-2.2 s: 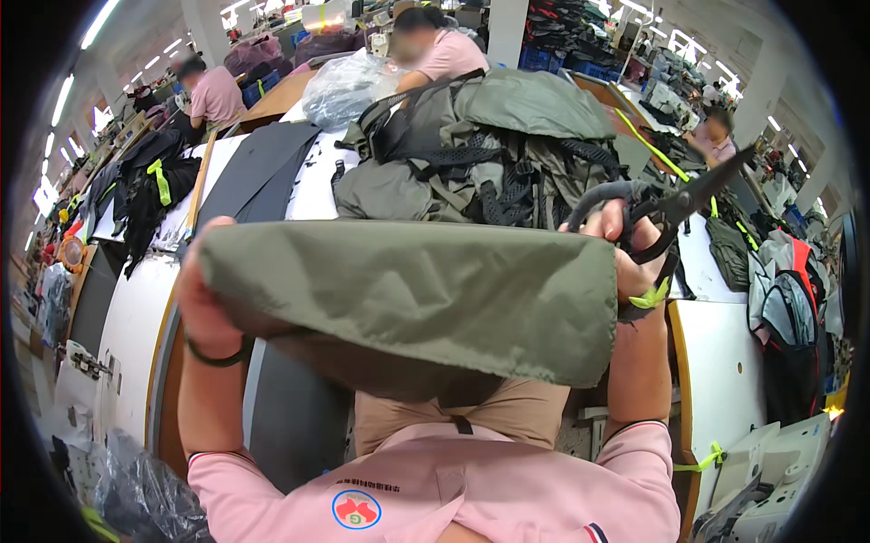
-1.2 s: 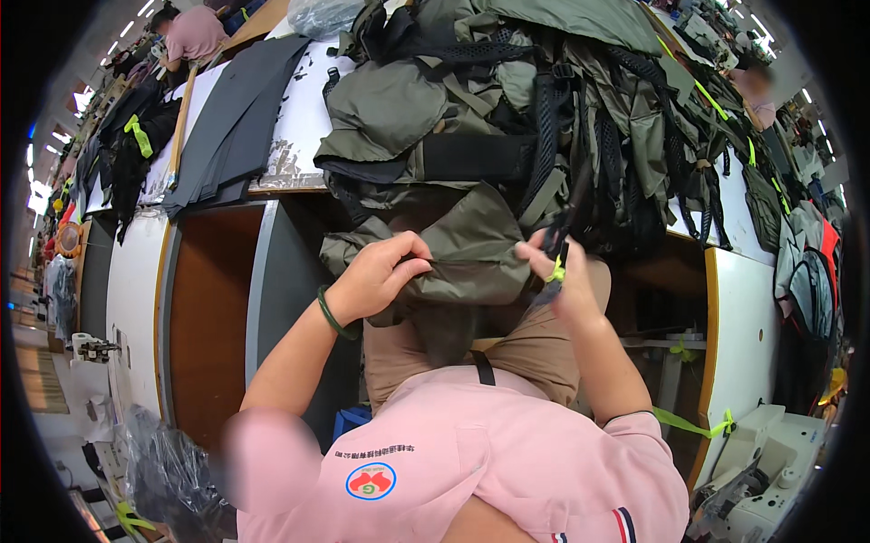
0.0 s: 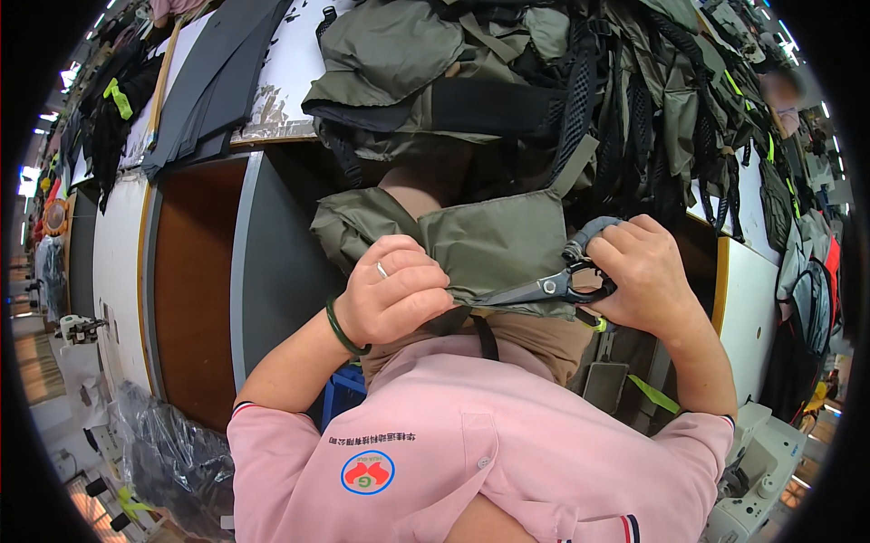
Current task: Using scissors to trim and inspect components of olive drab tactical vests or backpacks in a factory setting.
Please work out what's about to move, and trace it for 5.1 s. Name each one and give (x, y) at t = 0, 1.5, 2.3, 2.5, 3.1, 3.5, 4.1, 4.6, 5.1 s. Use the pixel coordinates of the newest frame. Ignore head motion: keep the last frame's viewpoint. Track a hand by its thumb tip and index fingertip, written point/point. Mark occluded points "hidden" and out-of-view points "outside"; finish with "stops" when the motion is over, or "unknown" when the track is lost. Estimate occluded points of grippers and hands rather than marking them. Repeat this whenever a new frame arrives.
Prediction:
black scissors with neon ribbon: (555, 286) (507, 298) (598, 294) (530, 294) (561, 260) (533, 298) (591, 308) (586, 307) (529, 315)
olive fabric backpack panel: (455, 244) (458, 254) (472, 254) (468, 252) (463, 259) (460, 252) (468, 260) (464, 257) (466, 246)
left hand: (450, 299)/(443, 298) (480, 311)/(489, 312) (470, 311)/(478, 311) (480, 316)/(483, 319) (477, 317)/(490, 324) (482, 322)/(489, 323) (465, 309)/(481, 314) (468, 312)/(481, 313) (478, 312)/(494, 302)
right hand: (588, 287)/(600, 260) (534, 327)/(541, 308) (589, 319)/(610, 290) (535, 339)/(542, 305) (537, 335)/(556, 318) (527, 338)/(535, 313) (610, 327)/(639, 301) (612, 317)/(635, 293) (544, 324)/(562, 303)

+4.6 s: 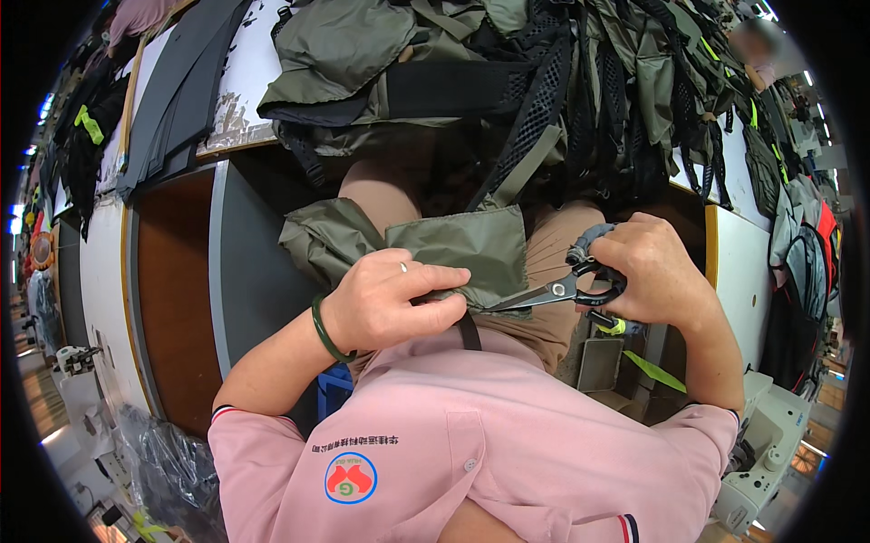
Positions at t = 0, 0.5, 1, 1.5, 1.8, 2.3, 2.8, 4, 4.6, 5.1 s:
black scissors with neon ribbon: (565, 288) (502, 302) (570, 266) (598, 256) (572, 245) (501, 268) (496, 276) (487, 240) (520, 259) (475, 287)
olive fabric backpack panel: (428, 247) (429, 235) (447, 256) (437, 266) (443, 272) (430, 263) (429, 261) (426, 271) (411, 266) (380, 274)
left hand: (438, 303)/(450, 304) (449, 303)/(463, 291) (377, 272)/(380, 262) (369, 302)/(361, 295) (376, 284)/(374, 286) (381, 306)/(378, 301) (382, 312)/(379, 307) (403, 302)/(395, 291) (368, 313)/(361, 326) (351, 321)/(333, 339)
right hand: (594, 297)/(617, 270) (520, 310)/(536, 286) (547, 302)/(577, 282) (572, 281)/(587, 275) (558, 271)/(578, 259) (529, 298)/(553, 254) (520, 304)/(547, 259) (471, 281)/(487, 267) (497, 291)/(528, 268) (497, 276)/(509, 255)

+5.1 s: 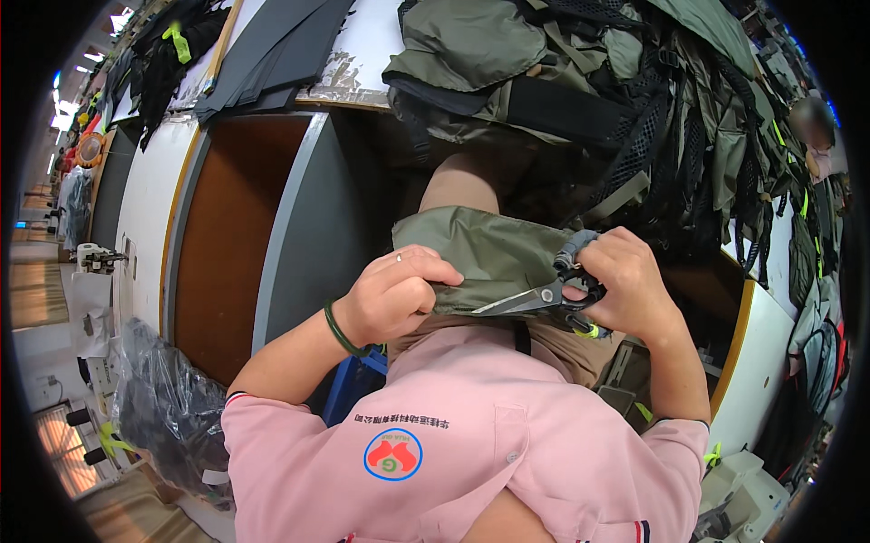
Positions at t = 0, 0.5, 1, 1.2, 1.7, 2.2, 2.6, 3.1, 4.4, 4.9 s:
black scissors with neon ribbon: (552, 295) (623, 212) (623, 131) (594, 159) (638, 238) (737, 239) (591, 254) (514, 223) (611, 275) (598, 302)
olive fabric backpack panel: (476, 258) (399, 313) hidden hidden hidden hidden hidden hidden hidden hidden
olive fabric backpack panel: (496, 65) (496, 65) (496, 65) (496, 65) (451, 7) (555, 67) (465, 282) (458, 284) (494, 311) (494, 315)
left hand: (432, 295)/(414, 305) (333, 430)/(344, 427) (361, 415)/(364, 413) (364, 183)/(366, 182) outside (462, 272)/(516, 259) (416, 361)/(443, 359) (447, 242)/(439, 236) (497, 297)/(510, 297) unknown
right hand: (572, 290)/(590, 273) (611, 234)/(637, 224) (594, 143)/(615, 140) (566, 183)/(589, 173) (606, 240)/(628, 231) (693, 224)/(698, 221) (564, 255)/(578, 244) (491, 238)/(505, 227) (591, 314)/(613, 275) (619, 317)/(643, 292)

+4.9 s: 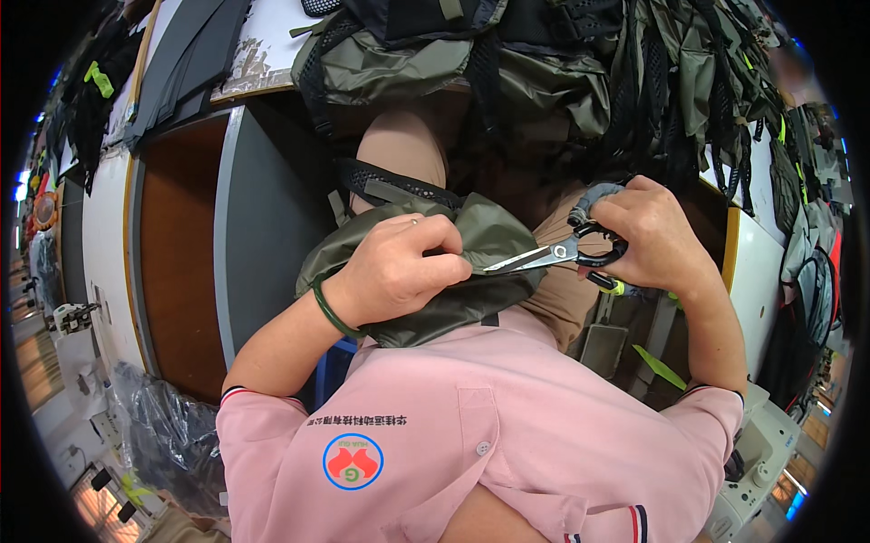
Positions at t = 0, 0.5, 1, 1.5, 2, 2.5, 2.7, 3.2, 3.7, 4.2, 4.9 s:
black scissors with neon ribbon: (564, 251) (575, 225) (566, 239) (571, 239) (537, 203) (468, 232) (521, 197) (565, 216) (555, 222) (551, 219) (549, 185)
olive fabric backpack panel: (447, 283) (448, 288) (447, 291) (449, 290) (451, 285) (446, 290) (450, 285) (449, 276) (450, 269) (453, 266) (446, 264)
right hand: (591, 266)/(616, 234) (582, 258)/(606, 225) (589, 262)/(617, 227) (599, 260)/(617, 228) (524, 243)/(538, 234) (503, 242)/(521, 227) (528, 217)/(541, 203) (595, 224)/(614, 210) (578, 232)/(599, 218) (582, 225)/(597, 214) (517, 221)/(530, 198)

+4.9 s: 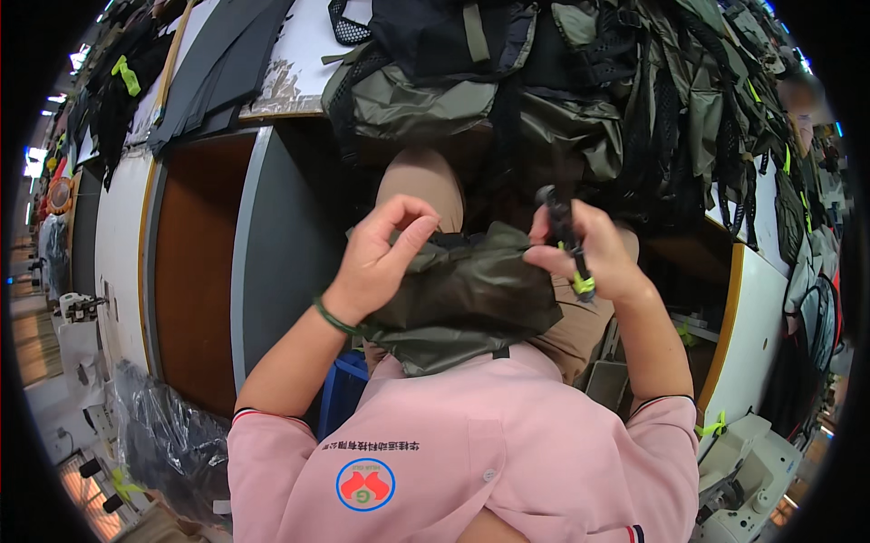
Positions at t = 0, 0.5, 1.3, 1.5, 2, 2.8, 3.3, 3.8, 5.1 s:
black scissors with neon ribbon: (561, 228) (582, 237) (571, 264) (567, 260) (552, 253) (566, 245) (553, 262) (534, 261) (552, 276)
olive fabric backpack panel: (459, 299) (464, 303) (455, 315) stops
left hand: (428, 223)/(435, 224) (456, 277)/(454, 269) (462, 298)/(470, 282) (466, 301)/(474, 284) (473, 301)/(485, 285) (469, 305)/(479, 285) (470, 314)/(481, 296) (477, 304)/(460, 291) (477, 308)/(454, 291)
right hand: (530, 262)/(543, 241) (543, 270)/(557, 247) (597, 260)/(612, 239) (609, 253)/(617, 225) (599, 237)/(606, 214) (601, 260)/(613, 224) (591, 270)/(605, 239) (530, 288)/(541, 263) (578, 280)/(596, 254)

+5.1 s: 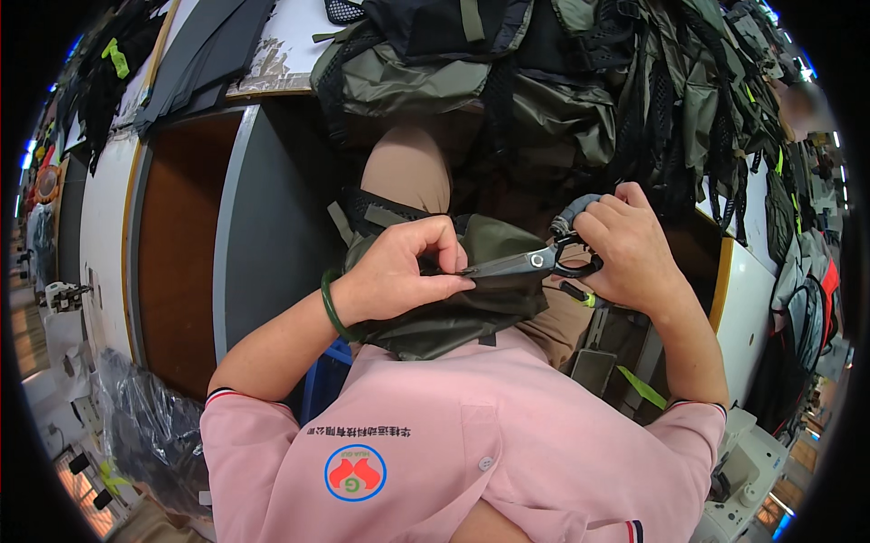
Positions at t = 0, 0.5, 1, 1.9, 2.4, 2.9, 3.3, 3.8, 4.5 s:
black scissors with neon ribbon: (544, 259) (514, 253) (575, 207) (570, 209) (537, 215) (528, 237) (525, 240) (529, 235) (540, 246)
olive fabric backpack panel: (442, 301) (437, 303) (439, 281) (438, 273) (434, 279) (437, 288) (435, 289) (437, 288) (435, 273)
left hand: (466, 290)/(444, 270) (474, 289)/(454, 268) (374, 264)/(368, 252) (402, 250)/(400, 242) (400, 229)/(403, 231) (411, 251)/(410, 250) (416, 254)/(414, 253) (418, 251)/(417, 253) (414, 281)/(417, 281)
right hand: (570, 265)/(590, 238) (512, 284)/(520, 246) (536, 238)/(553, 217) (530, 241)/(545, 224) (550, 246)/(576, 203) (553, 265)/(578, 225) (546, 272)/(571, 230) (549, 271)/(568, 232) (559, 254)/(580, 227)

